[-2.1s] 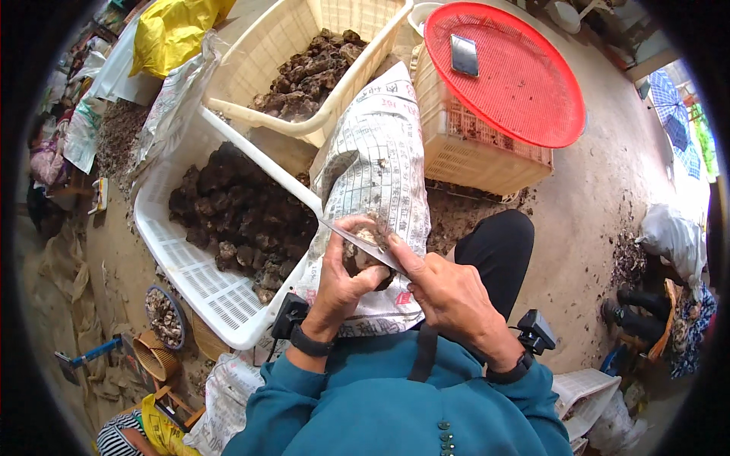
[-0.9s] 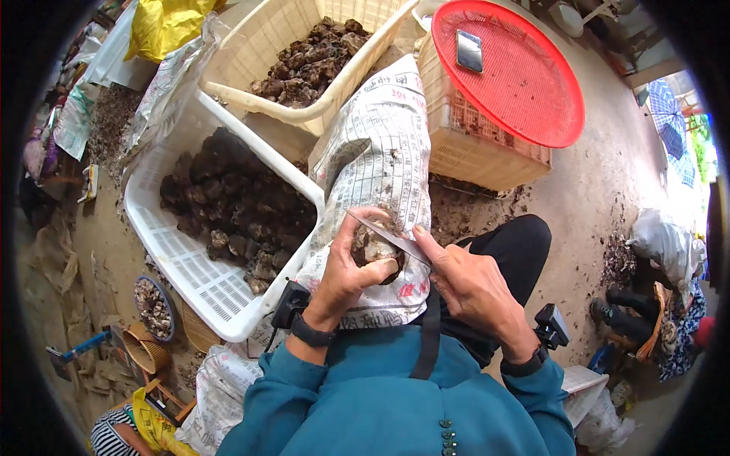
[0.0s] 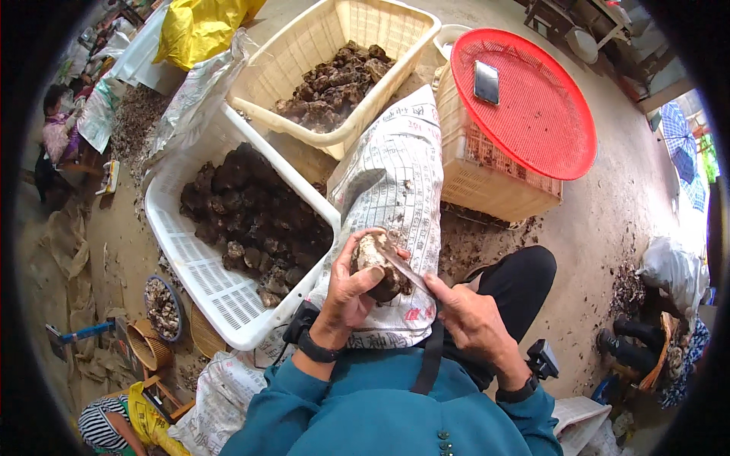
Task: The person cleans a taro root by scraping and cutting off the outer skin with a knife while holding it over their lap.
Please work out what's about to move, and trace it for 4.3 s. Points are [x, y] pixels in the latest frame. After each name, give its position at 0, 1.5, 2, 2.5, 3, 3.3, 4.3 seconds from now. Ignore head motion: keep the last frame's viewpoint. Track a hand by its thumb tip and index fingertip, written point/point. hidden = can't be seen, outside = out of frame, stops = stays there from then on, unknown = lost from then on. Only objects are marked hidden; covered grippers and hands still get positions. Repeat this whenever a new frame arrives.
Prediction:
small steel knife: [419, 282] [417, 288] [400, 276] [406, 276] [387, 261] [399, 256] [392, 258]
right hand: [442, 314]/[427, 275] [440, 321]/[426, 283] [417, 313]/[410, 262] [422, 315]/[417, 260] [405, 301]/[402, 244] [409, 292]/[411, 239] [408, 297]/[402, 240]

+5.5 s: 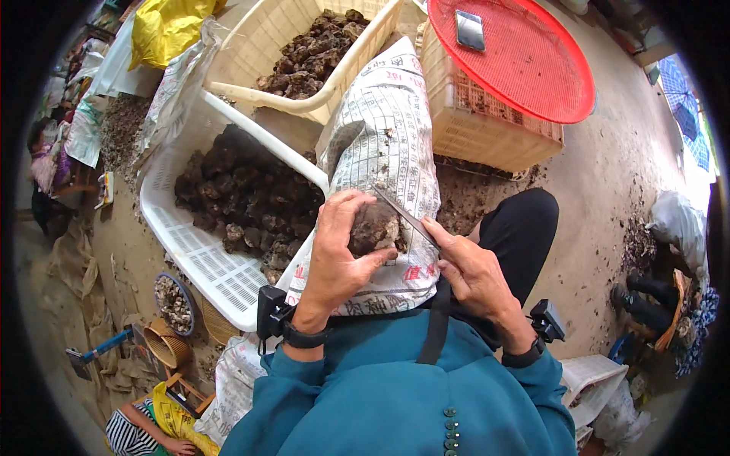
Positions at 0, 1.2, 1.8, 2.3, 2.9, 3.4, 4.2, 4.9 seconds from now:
brown taro root: [374, 228] [377, 210] [380, 215] [380, 221] [381, 219] [385, 219] stops
small steel knife: [421, 229] [413, 218] [418, 232] [427, 226] [426, 248] [440, 214] [412, 240] [401, 233]
left hand: [386, 249]/[369, 198] [390, 228]/[364, 186] [394, 234]/[364, 188] [385, 252]/[368, 194] [389, 245]/[367, 206] [394, 248]/[379, 211] [396, 253]/[371, 220] [395, 254]/[373, 220]
right hand: [441, 267]/[429, 220] [440, 253]/[423, 212] [445, 270]/[429, 229] [446, 266]/[434, 221] [447, 283]/[433, 240] [454, 257]/[447, 213] [436, 275]/[416, 216] [429, 270]/[406, 213]

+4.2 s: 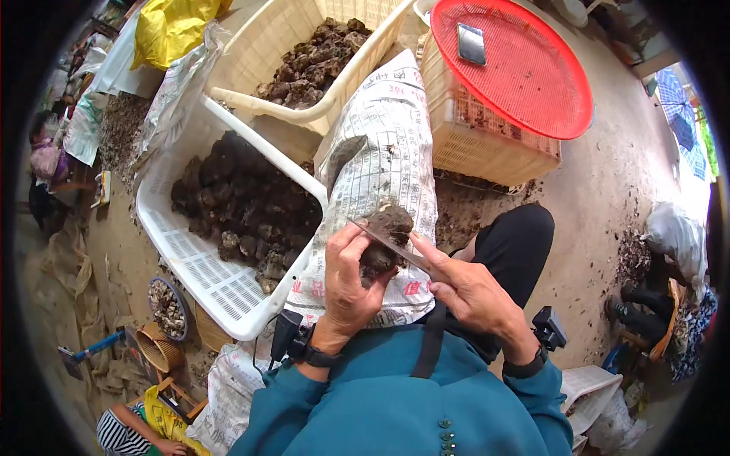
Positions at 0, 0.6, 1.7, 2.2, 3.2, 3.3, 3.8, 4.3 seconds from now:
small steel knife: [409, 256] [399, 250] [407, 252] [405, 249] [417, 254] [416, 254] [405, 244] [387, 235]
left hand: [394, 269]/[370, 236] [392, 270]/[371, 237] [390, 269]/[355, 226] [388, 266]/[353, 221] [393, 264]/[359, 226] stops
right hand: [433, 291]/[415, 233] [426, 286]/[404, 230] [439, 288]/[415, 247] [431, 288]/[413, 243] [446, 293]/[422, 249] [441, 289]/[416, 245] [428, 282]/[411, 232] [414, 271]/[396, 220]

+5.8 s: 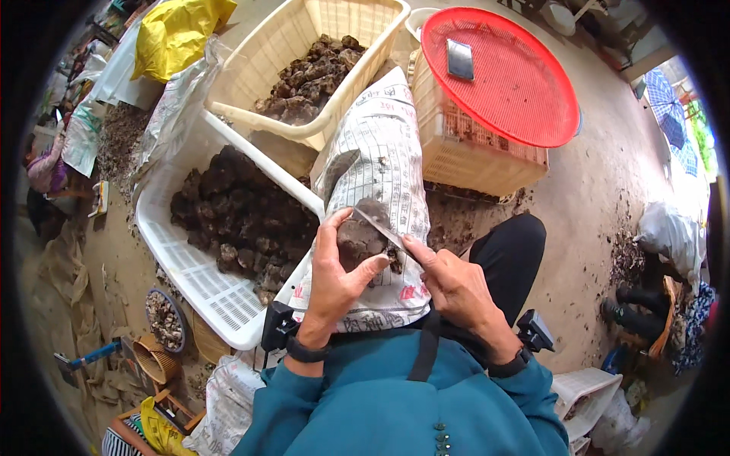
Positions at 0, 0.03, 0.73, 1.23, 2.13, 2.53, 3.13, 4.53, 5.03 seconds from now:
small steel knife: [399, 244] [399, 242] [395, 205] [408, 224] [414, 258] [400, 241] [397, 236] [372, 218] [407, 233]
left hand: [382, 254]/[348, 212] [382, 254]/[347, 212] [380, 258]/[352, 215] [378, 260]/[354, 213] [370, 243]/[349, 210] [374, 245]/[351, 212] [375, 246]/[351, 213] [369, 248]/[350, 215] [371, 252]/[351, 214]
right hand: [426, 279]/[407, 242] [426, 278]/[407, 241] [420, 248]/[400, 210] [430, 261]/[411, 224] [445, 285]/[422, 252] [435, 272]/[409, 238] [432, 269]/[407, 232] [403, 249]/[382, 204] [440, 261]/[419, 224]

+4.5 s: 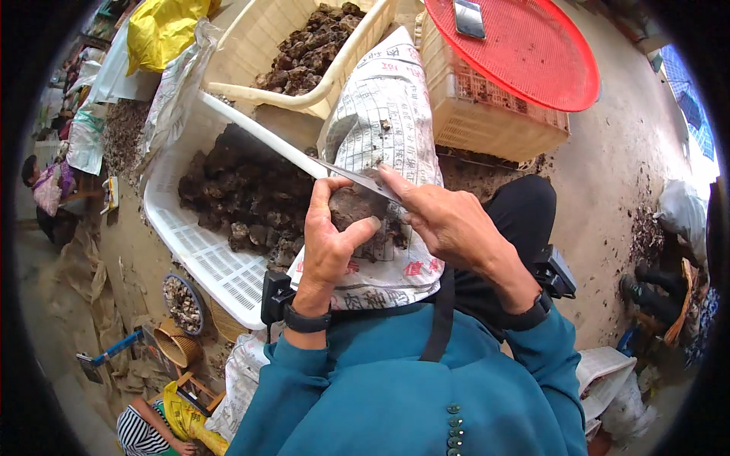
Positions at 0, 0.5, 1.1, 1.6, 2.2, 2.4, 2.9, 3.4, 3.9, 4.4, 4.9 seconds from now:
small steel knife: [376, 188] [416, 202] [404, 203] [388, 195] [376, 186] [411, 169] [411, 212] [382, 187] [406, 211] [407, 192] [409, 221]
left hand: [373, 221]/[352, 186] [376, 225]/[352, 185] [375, 223]/[349, 185] [376, 223]/[352, 183] [376, 225]/[350, 184] [375, 227]/[353, 186] [370, 229]/[348, 187] [374, 232]/[349, 188] [360, 232]/[342, 187] [368, 233]/[345, 190] [375, 223]/[341, 188]
right hand: [413, 220]/[386, 172] [453, 233]/[428, 192] [441, 235]/[413, 194] [426, 232]/[402, 187] [408, 221]/[384, 172] [424, 194]/[415, 148] [447, 251]/[420, 207] [406, 222]/[388, 172] [437, 246]/[414, 198] [423, 234]/[408, 180] [439, 262]/[417, 214]

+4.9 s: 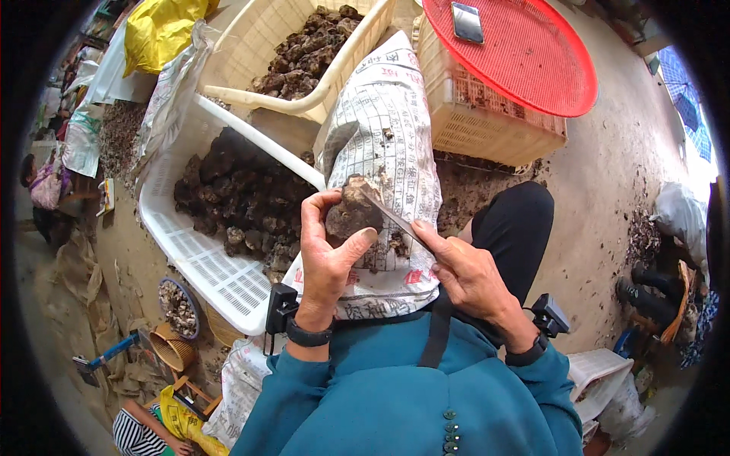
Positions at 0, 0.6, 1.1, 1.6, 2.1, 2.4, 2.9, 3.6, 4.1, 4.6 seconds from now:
brown taro root: [354, 211] [353, 213] [357, 211] [355, 211] [360, 211] [367, 210] [373, 214] [374, 208] stops
small steel knife: [408, 229] [392, 219] [396, 193] [399, 213] [422, 231] [427, 230] [401, 190] [416, 223] [391, 200] [421, 217]
left hand: [374, 232]/[340, 196] [371, 234]/[344, 183] [376, 235]/[348, 181] [360, 235]/[339, 186] [379, 233]/[341, 192] [381, 232]/[348, 191] [384, 233]/[357, 196] [385, 226]/[356, 190] stops
right hand: [437, 270]/[416, 223] [415, 259]/[398, 207] [408, 230]/[397, 174] [430, 255]/[410, 204] [455, 267]/[429, 227] [466, 266]/[436, 230] [435, 235]/[411, 192] [449, 265]/[423, 223] [423, 243]/[399, 199] [451, 256]/[429, 215]

